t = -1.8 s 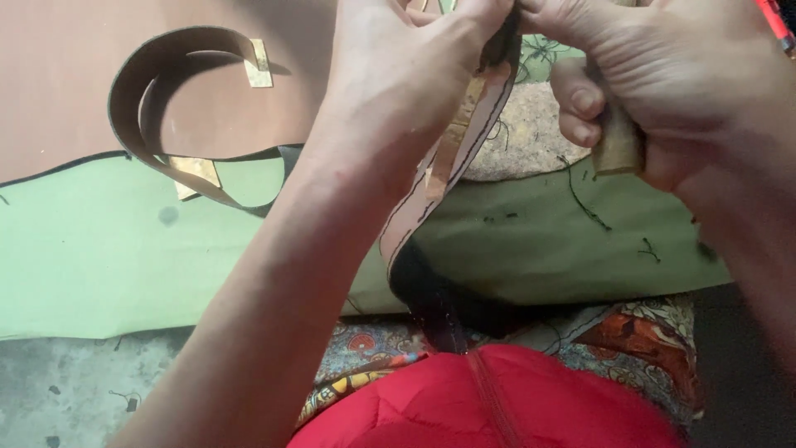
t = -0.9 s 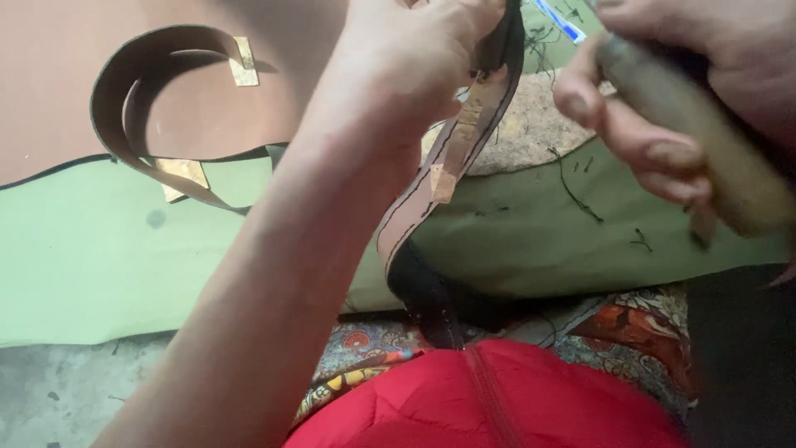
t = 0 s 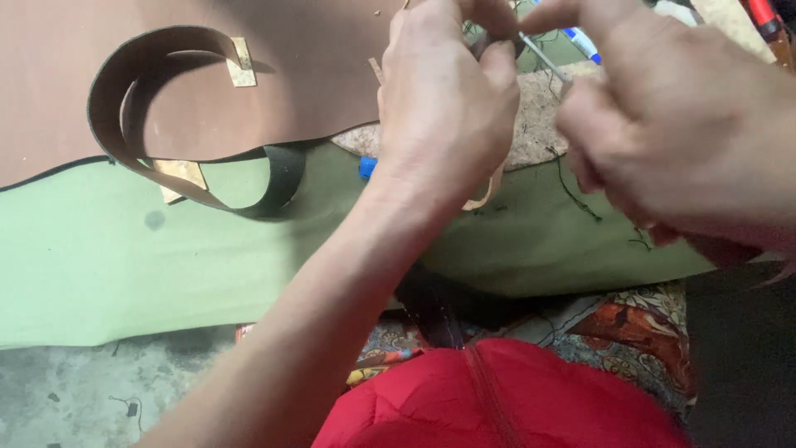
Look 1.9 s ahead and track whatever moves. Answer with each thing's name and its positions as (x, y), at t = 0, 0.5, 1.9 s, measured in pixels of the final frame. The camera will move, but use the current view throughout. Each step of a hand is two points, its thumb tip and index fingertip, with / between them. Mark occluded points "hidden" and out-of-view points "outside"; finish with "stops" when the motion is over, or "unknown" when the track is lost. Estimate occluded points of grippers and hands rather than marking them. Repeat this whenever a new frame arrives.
dark leather strap with stitched tan lining: (417, 280) (401, 250) (401, 243)
left hand: (496, 43)/(509, 36) (482, 50)/(496, 48) (470, 26)/(487, 26)
right hand: (590, 105)/(507, 45) (567, 91)/(494, 31) (559, 89)/(471, 20)

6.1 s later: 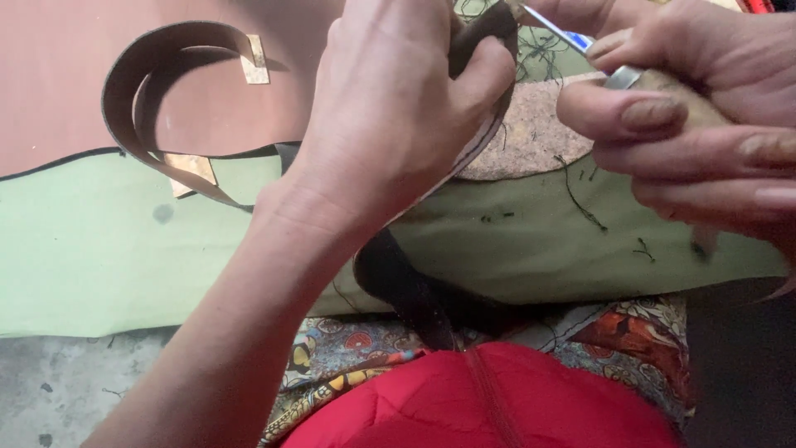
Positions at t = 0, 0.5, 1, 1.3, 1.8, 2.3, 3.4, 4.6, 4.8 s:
wooden-handled awl: hidden (607, 162) (616, 182) (590, 184) (624, 143) (576, 172) (567, 175) (533, 132) (549, 142)
dark leather strap with stitched tan lining: (376, 246) (377, 226) (372, 229) (379, 230) (379, 234) (372, 232) (376, 250) (370, 229) (373, 228)
left hand: (491, 39)/(439, 55) (491, 30)/(500, 19) (498, 50)/(501, 73) (493, 65)/(500, 77) (480, 52)/(495, 69) (483, 55)/(495, 69) (475, 48)/(485, 62) (455, 28)/(466, 36) (444, 37)/(454, 48)

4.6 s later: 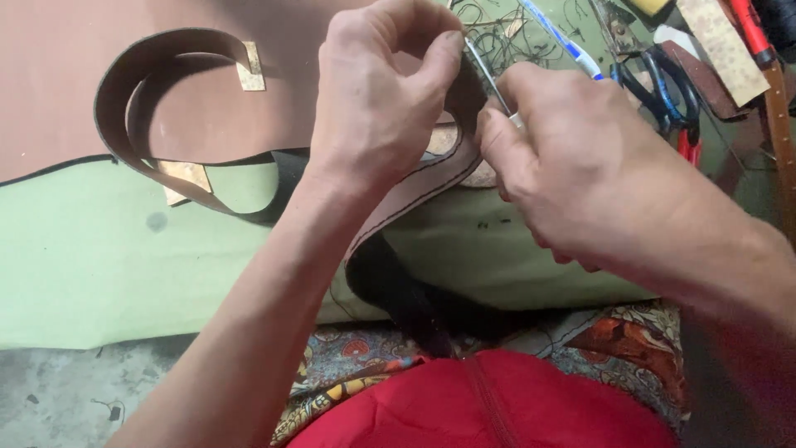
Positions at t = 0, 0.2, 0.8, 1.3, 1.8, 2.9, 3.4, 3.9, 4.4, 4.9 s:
wooden-handled awl: (529, 139) (544, 149) (576, 138) (574, 150) (565, 149) (558, 178) (578, 152) (516, 149) (520, 141) (515, 132)
dark leather strap with stitched tan lining: (367, 236) (370, 235) (372, 243) (374, 260) (379, 260) (378, 276) (365, 262) (363, 231) (359, 240) (361, 245)
left hand: (451, 37)/(461, 45) (441, 45)/(450, 56) (436, 69)/(448, 77) (440, 76)/(450, 82) (439, 76)/(449, 83) (437, 106)/(447, 111) (443, 73)/(455, 79) (436, 72)/(448, 67) (424, 92)/(443, 98) (416, 77)/(434, 80)
right hand: (481, 117)/(511, 163) (482, 97)/(493, 129) (501, 86)/(508, 92) (499, 88)/(528, 107) (503, 95)/(510, 96) (481, 138)/(477, 157) (516, 82)/(482, 116) (488, 123)/(466, 130) (497, 111)/(453, 119) (489, 102)/(445, 106)

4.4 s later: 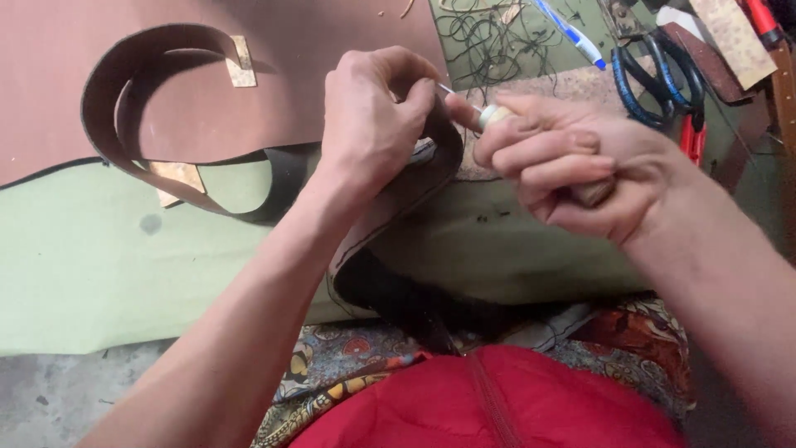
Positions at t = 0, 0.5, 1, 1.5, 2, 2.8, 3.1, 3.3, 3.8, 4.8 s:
wooden-handled awl: (519, 134) (513, 125) (527, 108) (578, 83) (610, 24) (556, 115) (548, 123) (531, 135) (510, 155) (567, 149)
dark leather strap with stitched tan lining: (356, 239) (358, 245) (364, 237) (373, 235) (369, 229) (365, 229) (367, 232) (382, 262) (386, 276) (394, 283)
left hand: (418, 86)/(439, 92) (409, 70)/(428, 73) (415, 32)/(436, 41) outside/(389, 5) outside/(453, 26) (432, 26)/(454, 34) (433, 41)/(454, 45) (442, 36)/(454, 44) (433, 60)/(446, 66) (446, 49)/(451, 65)
right hand: (494, 104)/(449, 113) (485, 94)/(440, 100) (500, 68)/(460, 80) outside/(461, 49) outside/(459, 4) (496, 58)/(428, 53) (483, 63)/(406, 37) (491, 74)/(428, 16) (478, 100)/(435, 51) (508, 88)/(491, 62)

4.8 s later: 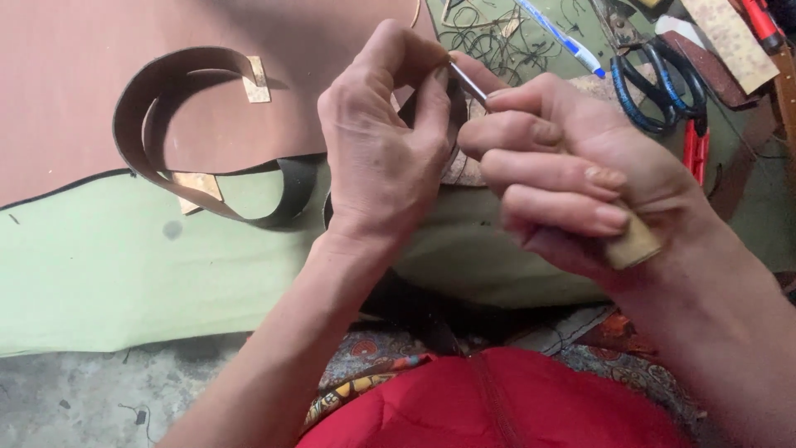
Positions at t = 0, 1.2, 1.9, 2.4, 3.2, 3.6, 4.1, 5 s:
wooden-handled awl: (547, 159) (507, 156) (526, 141) (493, 167) (526, 154) (512, 165) (503, 181) (493, 193)
dark leather strap with stitched tan lining: (388, 286) (358, 243) (363, 246) (369, 254) (374, 266) (373, 268) (378, 276) (386, 275)
left hand: (433, 70)/(437, 84) (412, 57)/(434, 60) (408, 70)/(423, 73) (410, 84)/(427, 86) (410, 84)/(427, 87) (410, 86)/(429, 89) (414, 98)/(429, 98) (416, 114)/(432, 116)
right hand: (492, 104)/(472, 80) (460, 156)/(467, 96) (497, 98)/(475, 87) (453, 149)/(450, 170) (494, 116)/(461, 127) (482, 120)/(449, 136) (471, 142)/(451, 168) (462, 174)/(454, 196)

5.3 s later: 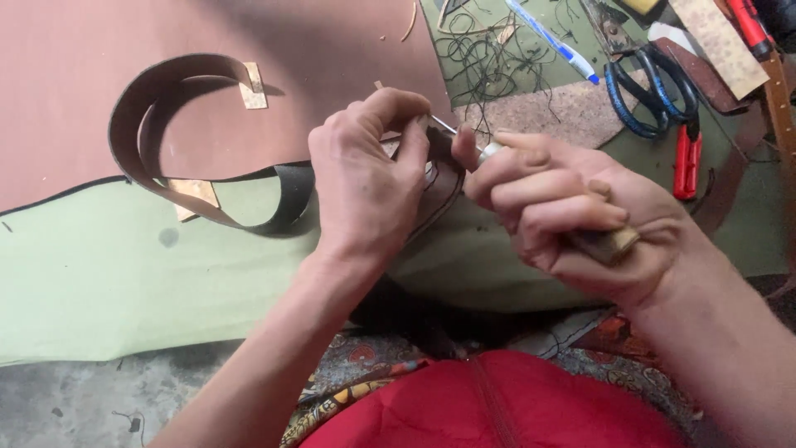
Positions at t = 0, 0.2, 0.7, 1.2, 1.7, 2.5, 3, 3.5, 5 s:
wooden-handled awl: (522, 178) (492, 201) (504, 204) (520, 175) (513, 184) (505, 205) (526, 184) (514, 195) (505, 197)
dark leather strap with stitched tan lining: (386, 286) (386, 288) (386, 289) (380, 292) (376, 290) (373, 282) (398, 304) stops
left hand: (417, 119)/(430, 120) (419, 127)/(432, 128) (419, 126)/(432, 127) (412, 118)/(430, 122) (422, 117)/(438, 119) (427, 125)/(442, 130) (427, 124)/(433, 127) (426, 135)/(430, 140) (416, 130)/(418, 145)
right hand: (490, 142)/(465, 146) (463, 180)/(451, 195) (473, 165)/(443, 182) (492, 137)/(466, 132) (466, 140)/(424, 104) (469, 161)/(435, 121) (479, 148)/(441, 119) (467, 155)/(435, 129) (463, 164)/(424, 133)

